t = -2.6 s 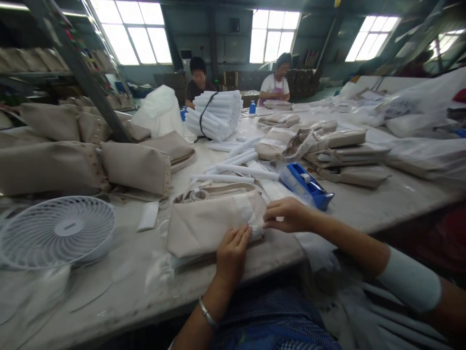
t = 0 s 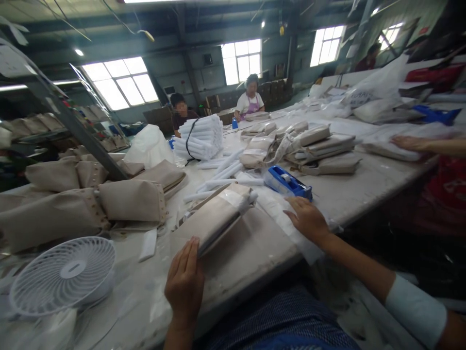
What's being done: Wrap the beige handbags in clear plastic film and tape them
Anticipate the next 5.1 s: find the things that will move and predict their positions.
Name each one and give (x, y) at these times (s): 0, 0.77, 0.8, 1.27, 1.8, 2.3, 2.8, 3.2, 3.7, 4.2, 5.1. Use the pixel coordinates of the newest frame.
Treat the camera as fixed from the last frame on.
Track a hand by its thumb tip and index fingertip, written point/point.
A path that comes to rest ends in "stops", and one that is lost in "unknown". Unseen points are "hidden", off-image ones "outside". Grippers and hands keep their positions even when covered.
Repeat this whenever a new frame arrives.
beige handbag with film band: (211, 220) (211, 219) (211, 218) (210, 216) (206, 215) (217, 231) (209, 236) (215, 234) (225, 234) (232, 227) (235, 227)
clear plastic film strip: hidden (288, 275) (286, 278) (277, 277) (248, 288) (222, 294) (228, 283) (188, 216) (190, 227) (221, 266) (226, 265)
left hand: (194, 257)/(197, 238) (195, 256)/(197, 237) (195, 256)/(197, 237) (191, 254)/(191, 236) (191, 255)/(188, 240) (199, 271)/(208, 257) (198, 271)/(207, 258) (203, 272)/(214, 258) (212, 274)/(220, 261) (209, 277)/(212, 260) (207, 276)/(218, 254)
right hand: (287, 211)/(286, 201) (278, 253)/(272, 237) (277, 259)/(271, 242) (252, 238)/(255, 218) (213, 248)/(206, 244) (211, 219)/(206, 218) (202, 210)/(206, 208) (190, 217)/(199, 214) (195, 239)/(192, 224) (232, 283)/(221, 290) (257, 315)/(245, 317)

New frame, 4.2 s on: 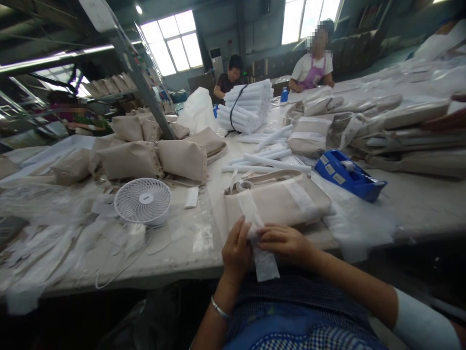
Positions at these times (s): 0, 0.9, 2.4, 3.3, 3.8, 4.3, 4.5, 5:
left hand: (244, 237)/(251, 224) (244, 235)/(258, 220) (246, 233)/(255, 221) (250, 232)/(256, 224) (254, 240)/(258, 226) (251, 235)/(258, 228) (252, 235)/(258, 226) (253, 232)/(259, 224)
right hand: (270, 248)/(258, 250) (288, 281)/(275, 279) (268, 221)/(249, 215) (261, 234)/(255, 227) (263, 229)/(252, 226) (286, 270)/(269, 265) (277, 271)/(264, 268) (277, 280)/(260, 275)

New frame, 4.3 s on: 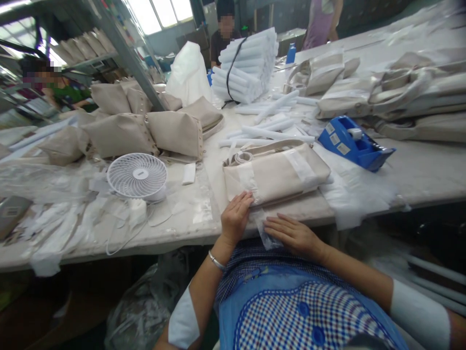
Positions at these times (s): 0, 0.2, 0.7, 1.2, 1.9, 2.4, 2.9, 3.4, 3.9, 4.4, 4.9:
beige handbag with film band: (275, 175) (277, 175) (278, 173) (277, 172) (275, 173) (270, 173) (271, 172) (270, 173) (268, 173) (264, 173) (262, 175)
clear plastic film strip: (253, 199) (254, 198) (255, 198) (252, 191) (249, 187) (250, 183) (251, 181) (251, 181) (251, 184) (249, 188) (250, 189)
right hand: (282, 236)/(266, 232) (273, 237)/(261, 235) (273, 244)/(257, 241) (269, 210)/(253, 211) (246, 182)/(247, 181) (355, 139)/(356, 132) (380, 130)/(382, 133) (394, 160)/(388, 167) (378, 178)/(359, 179) (250, 184)/(254, 182) (245, 184)/(246, 172)

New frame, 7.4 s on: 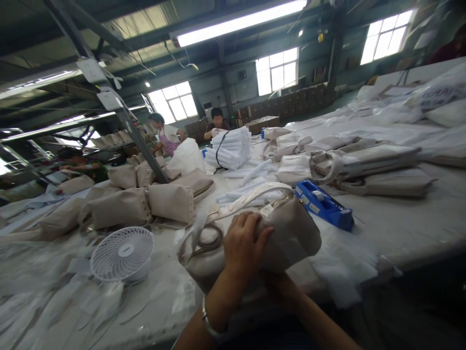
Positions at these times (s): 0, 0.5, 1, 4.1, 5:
beige handbag with film band: (249, 238) (250, 238) (263, 236) hidden hidden
beige studded handbag: (171, 202) (171, 202) (171, 202) (163, 183) (237, 257)
left hand: (271, 229)/(262, 219) (285, 219)/(280, 212) (267, 234)/(263, 217) (130, 163)/(140, 163) (221, 307)/(222, 250)

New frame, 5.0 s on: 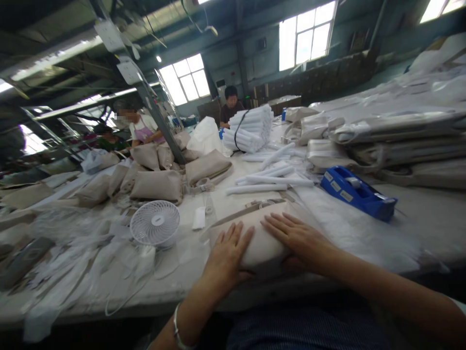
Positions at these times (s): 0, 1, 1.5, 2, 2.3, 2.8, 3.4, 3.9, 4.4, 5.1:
beige studded handbag: (261, 236) (260, 225) (254, 222) (257, 223) (254, 223) (252, 222) (255, 221) (253, 224) (248, 222) (243, 205)
left hand: (249, 277)/(251, 228) (225, 252)/(238, 237) unknown
right hand: (285, 261)/(262, 223) (284, 235)/(264, 230) (286, 230)/(268, 229) (297, 226)/(279, 222) (293, 224)/(277, 223) (261, 227)/(251, 210) (267, 237)/(259, 236) (273, 230)/(265, 234) unknown

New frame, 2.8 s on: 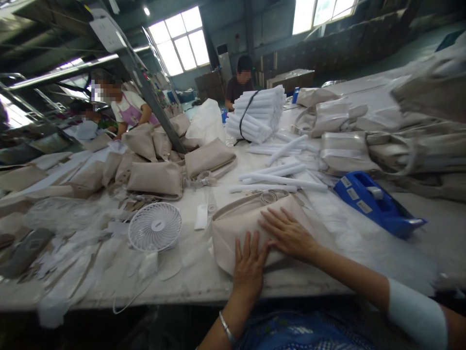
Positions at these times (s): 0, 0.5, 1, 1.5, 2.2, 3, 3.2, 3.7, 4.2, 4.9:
left hand: (256, 259)/(270, 242) (257, 260)/(269, 240) (257, 263)/(271, 241) (255, 263)/(269, 241) outside/(317, 331) (261, 259)/(259, 239) (273, 271)/(271, 247) (272, 270)/(279, 249) (273, 269)/(281, 249) (270, 268)/(279, 247)
right hand: (271, 242)/(261, 223) (277, 255)/(268, 250) (285, 247)/(274, 247) unknown

